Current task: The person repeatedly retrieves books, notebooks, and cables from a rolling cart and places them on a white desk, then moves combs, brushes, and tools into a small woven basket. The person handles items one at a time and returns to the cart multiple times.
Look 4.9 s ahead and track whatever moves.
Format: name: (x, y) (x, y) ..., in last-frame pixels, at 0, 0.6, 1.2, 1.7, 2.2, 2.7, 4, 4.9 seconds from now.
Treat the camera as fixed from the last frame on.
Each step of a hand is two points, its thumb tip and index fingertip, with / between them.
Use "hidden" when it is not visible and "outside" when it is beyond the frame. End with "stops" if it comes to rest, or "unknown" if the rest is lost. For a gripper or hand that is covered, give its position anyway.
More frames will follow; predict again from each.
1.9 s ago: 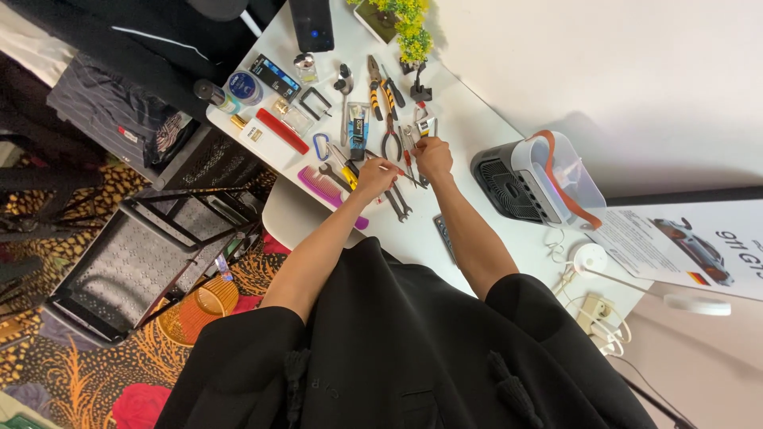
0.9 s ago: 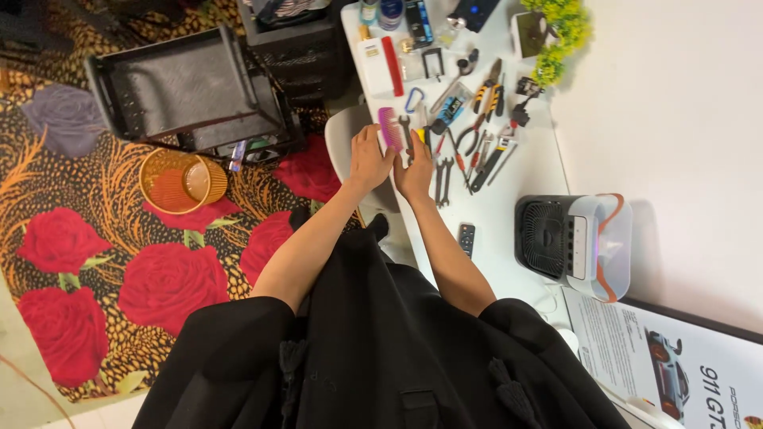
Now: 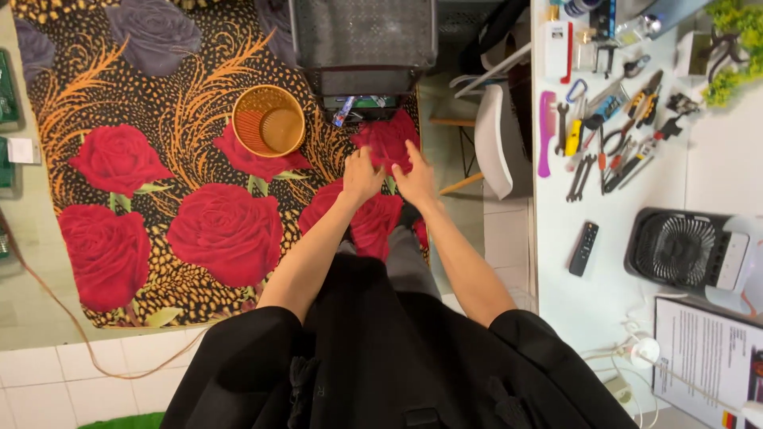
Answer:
long Optimus Prime ruler pack: (343, 112) (343, 112) hidden hidden (349, 140) (351, 127) (360, 173) (525, 155)
short steel ruler in clear sleeve: hidden (349, 105) hidden hidden (368, 115) (378, 115) (374, 173) (548, 175)
left hand: (382, 168)/(369, 150) (346, 155)/(333, 136) (352, 127)/(344, 113) (345, 124)/(346, 108) (354, 118)/(354, 110) (348, 103)/(357, 113) (363, 176)/(362, 173) (525, 176)/(529, 170)
right hand: (395, 167)/(409, 141) (359, 151)/(363, 135) (362, 125)/(366, 112) (362, 126)/(366, 113) (372, 120)/(372, 111) (377, 111)/(375, 107) (366, 182)/(367, 181) (532, 196)/(539, 184)

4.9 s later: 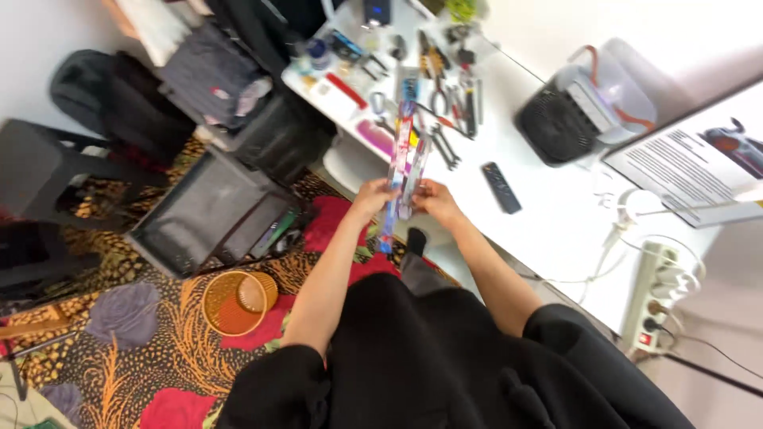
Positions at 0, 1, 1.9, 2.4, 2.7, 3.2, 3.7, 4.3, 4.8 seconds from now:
long Optimus Prime ruler pack: (397, 173) (512, 191) (522, 180) (535, 152) stops
short steel ruler in clear sleeve: (415, 175) (517, 191) (521, 185) (539, 151) stops
blue Mega Hook book: (299, 236) (299, 236) (299, 236) (299, 236) (299, 236) (299, 236) hidden hidden (314, 229)
left hand: (398, 196)/(398, 189) (519, 205)/(516, 200) (526, 198)/(519, 189) (513, 177)/(501, 165) (455, 193)/(437, 182) (359, 281)/(330, 279) (327, 289)/(301, 290) (309, 244)/(293, 246) (302, 238)/(292, 243)
right hand: (414, 202)/(412, 189) (536, 200)/(540, 190) (541, 198)/(552, 182) (524, 182)/(535, 162) (460, 194)/(464, 173) (370, 269)/(362, 247) (342, 276)/(336, 259) (323, 234)/(317, 221) (314, 223)/(312, 213)

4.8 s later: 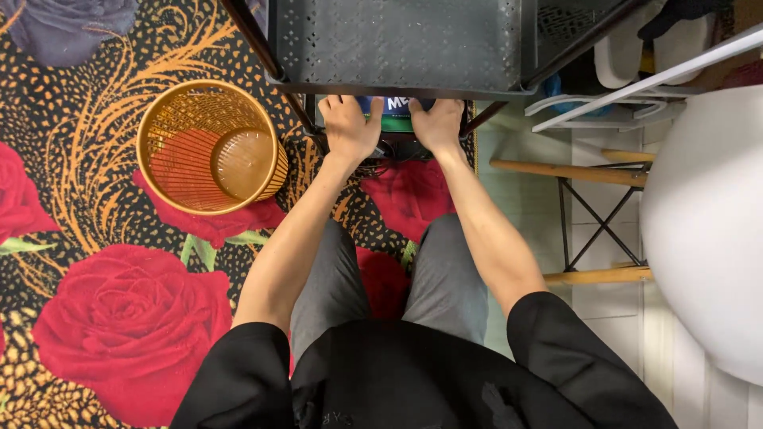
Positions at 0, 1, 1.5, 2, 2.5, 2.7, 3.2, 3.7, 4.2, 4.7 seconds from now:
blue Mega Hook book: (391, 106) (394, 127) (373, 205) (488, 408) outside outside outside outside outside outside
left hand: (379, 101)/(353, 86) (365, 126)/(334, 94) (335, 221)/(329, 198) (379, 368)/(388, 323) outside outside outside outside outside outside
right hand: (414, 103)/(427, 85) (401, 152)/(405, 134) (391, 247)/(394, 231) outside/(498, 364) outside outside outside outside outside outside

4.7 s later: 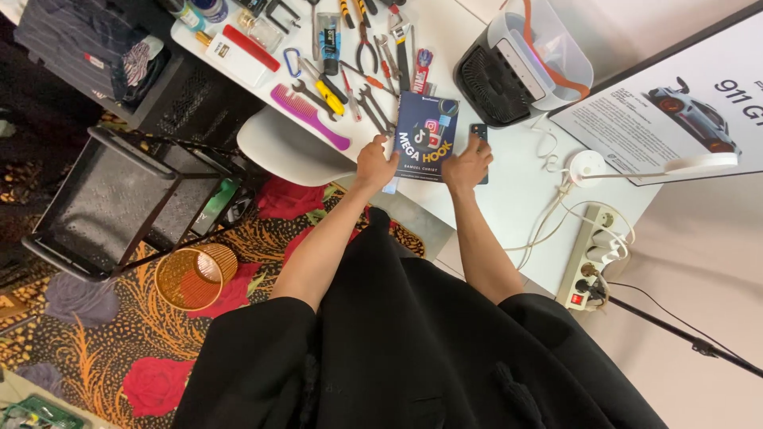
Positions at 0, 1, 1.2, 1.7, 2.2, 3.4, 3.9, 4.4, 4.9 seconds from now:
black remote control: (479, 150) (391, 59) (392, 50) (400, 32) stops
green Trading Alchemist book: (216, 205) (216, 205) (216, 205) (216, 205) (216, 205) (216, 205) (214, 221) (218, 210) (212, 224)
left hand: (395, 153)/(384, 138) (374, 129)/(362, 115) (363, 127)/(351, 114) (322, 148)/(291, 122) (257, 212)/(224, 197) (219, 247)/(214, 247) (220, 236)/(229, 239) (221, 226)/(230, 222) (218, 226)/(226, 220)
right hand: (454, 159)/(471, 136) (407, 73)/(394, 48) (400, 66)/(390, 34) (335, 128)/(330, 94) (271, 208)/(253, 178) (229, 227)/(217, 214) (228, 207)/(217, 187) (226, 191)/(225, 169) (227, 207)/(227, 196)

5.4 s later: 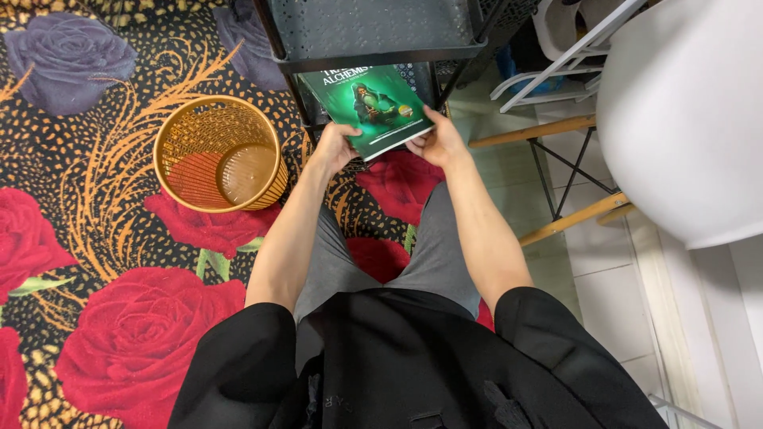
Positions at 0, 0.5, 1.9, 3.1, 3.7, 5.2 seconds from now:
green Trading Alchemist book: (367, 105) (377, 133) (560, 241) outside outside outside
left hand: (359, 130)/(364, 120) (347, 144)/(340, 131) (528, 207)/(504, 205) outside outside (737, 307)/(653, 171)
right hand: (427, 108)/(416, 115) (410, 139)/(412, 121) (660, 278)/(656, 213) outside outside outside

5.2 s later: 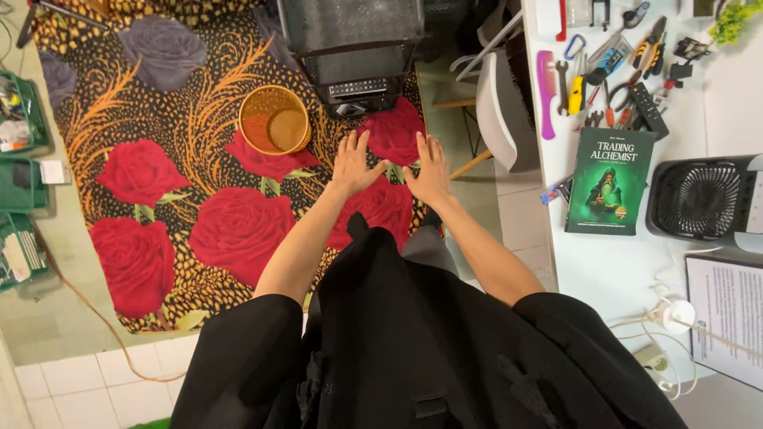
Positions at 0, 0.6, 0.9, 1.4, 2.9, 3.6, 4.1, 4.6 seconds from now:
black patterned book: (359, 87) (359, 87) (359, 87) (340, 112) (341, 118) (349, 149) (361, 147) (444, 136)
left hand: (384, 164)/(363, 130) (323, 154)/(302, 132) (324, 128)/(314, 119) (327, 110)/(315, 106) (328, 123)/(326, 114) (330, 152)/(325, 140) (339, 149)/(333, 131) (417, 133)/(421, 106)
right hand: (406, 170)/(422, 135) (349, 159)/(356, 133) (347, 130)/(352, 118) (357, 105)/(363, 97) (371, 116)/(368, 114) (369, 159)/(367, 155) (383, 162)/(386, 144) (458, 167)/(476, 151)

